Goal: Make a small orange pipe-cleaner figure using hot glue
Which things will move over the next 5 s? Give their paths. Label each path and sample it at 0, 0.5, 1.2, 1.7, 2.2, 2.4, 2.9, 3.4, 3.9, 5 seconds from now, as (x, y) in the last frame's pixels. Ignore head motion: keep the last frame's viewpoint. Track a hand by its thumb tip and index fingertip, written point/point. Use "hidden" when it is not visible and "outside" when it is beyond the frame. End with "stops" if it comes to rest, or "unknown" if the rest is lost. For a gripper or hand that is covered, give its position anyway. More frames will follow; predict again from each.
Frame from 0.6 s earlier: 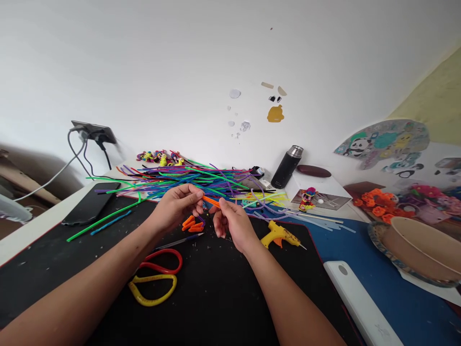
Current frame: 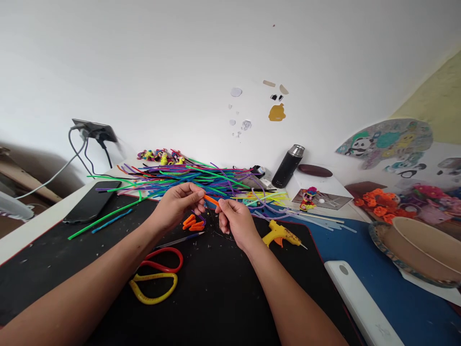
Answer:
left hand: (207, 193)/(202, 196) (207, 192)/(201, 197) (208, 194)/(200, 200) (206, 192)/(201, 198) (204, 190)/(197, 198) (201, 190)/(206, 191) (209, 201)/(210, 201) (210, 197)/(208, 202) (209, 199)/(207, 201) (217, 213)/(211, 214)
right hand: (219, 197)/(218, 213) (212, 205)/(211, 217) (214, 203)/(210, 216) (215, 201)/(213, 220) (212, 202)/(211, 223) (213, 201)/(212, 223) (213, 201)/(213, 221) (215, 201)/(211, 216) stops

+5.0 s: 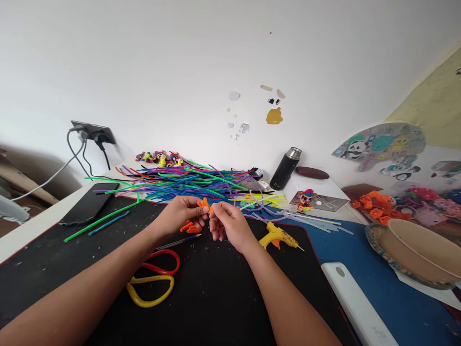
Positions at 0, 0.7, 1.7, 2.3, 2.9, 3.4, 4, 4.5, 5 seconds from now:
short folded orange pipe cleaner: (205, 204) (209, 217) (211, 215) (211, 220) (214, 210) (213, 208) (212, 205) hidden hidden
left hand: (214, 214)/(208, 216) (216, 224)/(211, 231) (213, 212)/(208, 221) (217, 215)/(209, 230) (214, 207)/(211, 223) (215, 205)/(208, 221) (214, 207)/(203, 220) (212, 210)/(197, 221) (214, 204)/(198, 223)
right hand: (213, 202)/(212, 217) (209, 206)/(213, 222) (213, 202)/(219, 209) (209, 205)/(215, 211) (214, 201)/(219, 210) (212, 203)/(213, 210) (209, 207)/(209, 210) (207, 210)/(207, 212) (210, 208)/(211, 221)

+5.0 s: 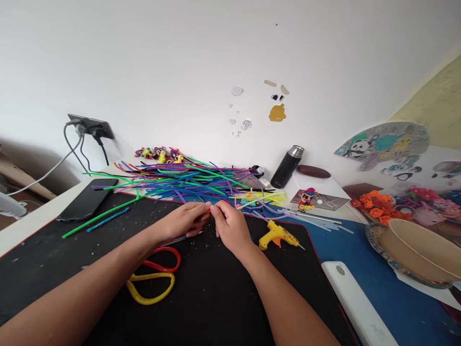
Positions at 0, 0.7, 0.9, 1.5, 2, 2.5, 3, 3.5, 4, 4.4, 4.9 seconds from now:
left hand: (216, 202)/(199, 221) (215, 201)/(202, 217) (215, 200)/(202, 217) (215, 200)/(201, 214) (216, 201)/(203, 215) (212, 198)/(205, 213) (212, 208)/(207, 215) (212, 207)/(201, 218) (212, 202)/(201, 218) (211, 213)/(206, 217) (212, 211)/(205, 222)
right hand: (211, 206)/(212, 219) (212, 203)/(213, 215) (212, 203)/(213, 215) (213, 201)/(215, 213) (213, 202)/(215, 213) (213, 201)/(215, 213) (213, 201)/(216, 217) (212, 202)/(217, 221) (213, 201)/(219, 221) (215, 198)/(222, 220) (213, 202)/(215, 218)

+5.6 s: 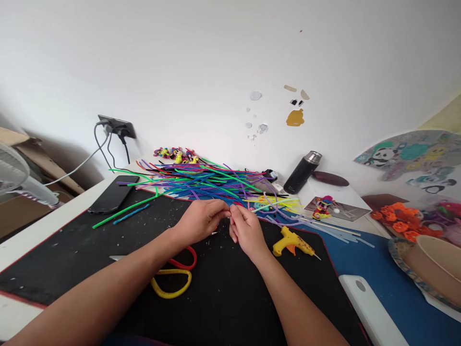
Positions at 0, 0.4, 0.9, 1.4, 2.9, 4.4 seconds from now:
short folded orange pipe cleaner: hidden hidden (228, 213) (229, 212) hidden (198, 215)
left hand: (227, 211)/(227, 217) (234, 207)/(224, 217) (235, 206)/(220, 217) (231, 207)/(219, 217) (227, 211)/(225, 220) (195, 213)/(194, 215)

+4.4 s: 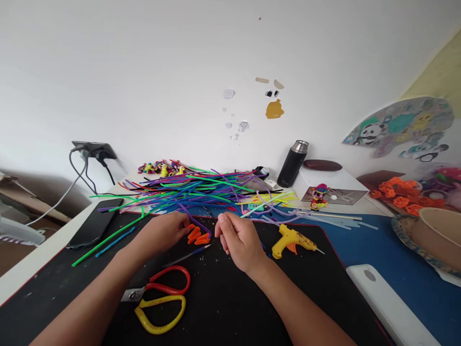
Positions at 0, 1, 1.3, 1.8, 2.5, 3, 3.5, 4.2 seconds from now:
left hand: (186, 227)/(185, 230) (194, 232)/(193, 231) (200, 229)/(197, 231) (205, 237)/(200, 231) (194, 230)/(197, 229) (199, 229)/(197, 229) (193, 215)/(189, 220) (190, 205)/(189, 210)
right hand: (219, 214)/(217, 238) (217, 215)/(216, 238) (216, 217)/(216, 238) (216, 216)/(217, 237) (217, 216)/(219, 235) (216, 218)/(218, 236) (216, 218)/(219, 237) (211, 225)/(216, 241)

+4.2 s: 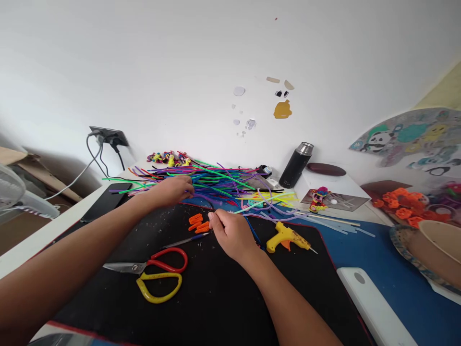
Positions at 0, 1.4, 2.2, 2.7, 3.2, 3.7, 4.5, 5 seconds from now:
left hand: (192, 195)/(191, 200) (214, 194)/(221, 176) (199, 186)/(211, 176) (201, 177)/(206, 170) (203, 168)/(206, 169) (203, 198)/(207, 187) (205, 169)/(197, 172) (204, 175)/(205, 168)
right hand: (210, 213)/(214, 229) (194, 231)/(201, 234) (192, 235)/(200, 238) (193, 239)/(201, 241) stops

